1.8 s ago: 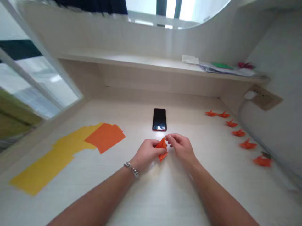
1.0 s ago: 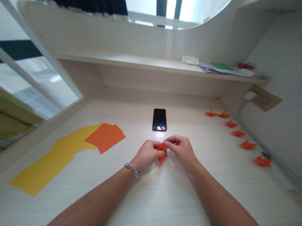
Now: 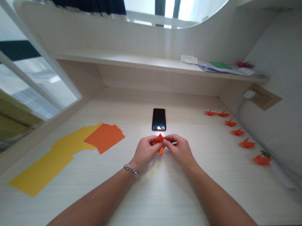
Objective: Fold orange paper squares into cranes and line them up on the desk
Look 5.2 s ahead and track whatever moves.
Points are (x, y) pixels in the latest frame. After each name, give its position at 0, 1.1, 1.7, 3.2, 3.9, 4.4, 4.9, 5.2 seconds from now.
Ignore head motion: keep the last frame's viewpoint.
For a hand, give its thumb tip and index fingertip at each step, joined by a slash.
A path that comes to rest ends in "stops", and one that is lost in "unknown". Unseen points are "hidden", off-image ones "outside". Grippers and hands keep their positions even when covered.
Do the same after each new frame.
left hand: (165, 143)/(167, 142) (163, 139)/(162, 134) (161, 139)/(161, 137) (162, 139)/(161, 137) (163, 142)/(167, 139) (164, 143)/(167, 137) (164, 140)/(168, 135) (164, 138)/(168, 138)
right hand: (165, 142)/(163, 140) (159, 146)/(160, 144) (159, 147)/(158, 147) (157, 149)/(159, 147) (162, 144)/(163, 144) (163, 143)/(163, 143) (166, 140)/(165, 138) (165, 141)/(165, 139)

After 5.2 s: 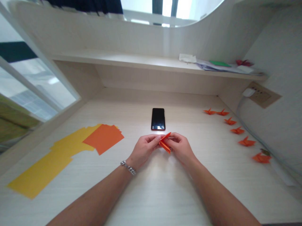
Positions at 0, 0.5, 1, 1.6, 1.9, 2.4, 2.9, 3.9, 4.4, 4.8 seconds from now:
orange folded paper: (165, 143) (166, 144) (164, 145) (163, 149) (163, 150) (163, 154) (163, 155) (163, 158) stops
left hand: (163, 137)/(168, 138) (164, 140)/(168, 140) (165, 142)/(167, 140) (166, 145)/(167, 146) (167, 147)/(167, 148) (167, 148)/(167, 151) (168, 151)/(166, 155) (169, 154)/(168, 156) stops
right hand: (164, 140)/(164, 138) (163, 141)/(166, 140) (165, 140)/(162, 141) (165, 141)/(162, 140) (165, 142)/(162, 141) (165, 143)/(163, 141) (165, 141)/(164, 144) (164, 148)/(166, 147) (165, 147)/(164, 147) (165, 144)/(164, 144)

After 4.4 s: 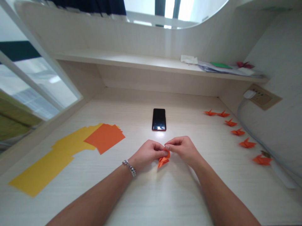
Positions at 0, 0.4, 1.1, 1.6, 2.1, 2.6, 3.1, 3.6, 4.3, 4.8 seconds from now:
orange folded paper: (164, 159) (165, 157) (164, 143) (166, 144) (165, 144) (166, 143) stops
left hand: (169, 154)/(168, 158) (169, 152)/(168, 157) (165, 140)/(165, 141) (166, 143)/(166, 140) (167, 146)/(166, 138) (167, 147)/(167, 139) (168, 148)/(167, 138) (168, 145)/(168, 149) (170, 149)/(168, 154) (164, 140)/(164, 139)
right hand: (166, 147)/(164, 147) (166, 145)/(165, 144) (163, 142)/(164, 140) (164, 140)/(165, 141) (165, 140)/(165, 140) (166, 139)/(166, 139) (167, 139)/(166, 139) (169, 136)/(169, 137) (169, 136)/(170, 137) (166, 138)/(166, 139)

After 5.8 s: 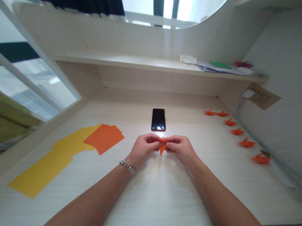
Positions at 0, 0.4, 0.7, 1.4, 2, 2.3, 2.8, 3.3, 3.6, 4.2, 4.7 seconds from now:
orange folded paper: (162, 145) (163, 146) (163, 146) (164, 140) (166, 146) (165, 143) (162, 140) (165, 138) (164, 138) (165, 142) (167, 144)
left hand: (164, 143)/(162, 141) (163, 145)/(162, 143) (163, 142)/(164, 140) (167, 146)/(165, 147) (168, 148)/(166, 151) (165, 144)/(165, 149) (162, 139)/(162, 142) (164, 139)/(163, 142) (162, 139)/(162, 142) (162, 142)/(164, 146) (165, 144)/(162, 149)
right hand: (165, 145)/(164, 141) (167, 143)/(165, 142) (164, 144)/(165, 141) (166, 139)/(170, 138) (165, 141)/(165, 143) (165, 139)/(164, 142) (160, 144)/(161, 149) (162, 142)/(163, 147) (162, 144)/(164, 145) (164, 141)/(165, 141) (167, 138)/(168, 141)

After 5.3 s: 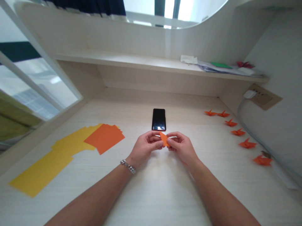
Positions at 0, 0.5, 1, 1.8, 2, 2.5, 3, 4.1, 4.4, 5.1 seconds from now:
orange folded paper: (164, 139) (161, 137) (162, 136) (163, 144) (163, 144) (164, 146) (165, 150) (162, 146) (163, 146) (162, 143)
left hand: (164, 143)/(162, 135) (163, 141)/(162, 141) (163, 140)/(162, 140) (163, 141)/(163, 139) (163, 141)/(162, 140) (164, 142)/(163, 140) (164, 145)/(161, 141) (163, 141)/(161, 135) (166, 143)/(165, 144) (165, 142)/(165, 142)
right hand: (166, 140)/(166, 137) (162, 145)/(163, 139) (165, 142)/(162, 138) (164, 143)/(163, 141) (164, 143)/(163, 140) (164, 141)/(164, 140) (164, 143)/(164, 140) (163, 145)/(164, 145) (164, 145)/(164, 145) (164, 141)/(165, 147)

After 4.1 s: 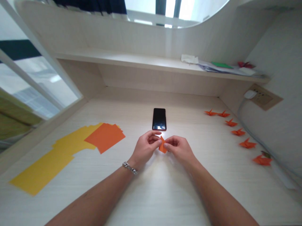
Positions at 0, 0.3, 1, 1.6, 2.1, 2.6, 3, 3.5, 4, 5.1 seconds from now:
orange folded paper: (163, 146) (163, 146) (163, 142) (164, 141) (165, 140) (167, 145) (167, 148) (165, 142) (160, 147) (164, 136)
left hand: (163, 141)/(162, 135) (166, 143)/(165, 143) (166, 141)/(165, 141) (168, 145)/(165, 139) (168, 144)/(166, 143) (169, 144)/(168, 148) (169, 147)/(168, 151) (166, 141)/(164, 145) (163, 137)/(162, 144) (166, 141)/(164, 133)
right hand: (164, 144)/(164, 144) (164, 145)/(164, 145) (164, 140)/(166, 146) (164, 141)/(165, 144) (166, 139)/(167, 143) (166, 140)/(167, 143) (168, 137)/(169, 142) (165, 140)/(166, 144) (161, 147)/(164, 151) (167, 139)/(167, 131)

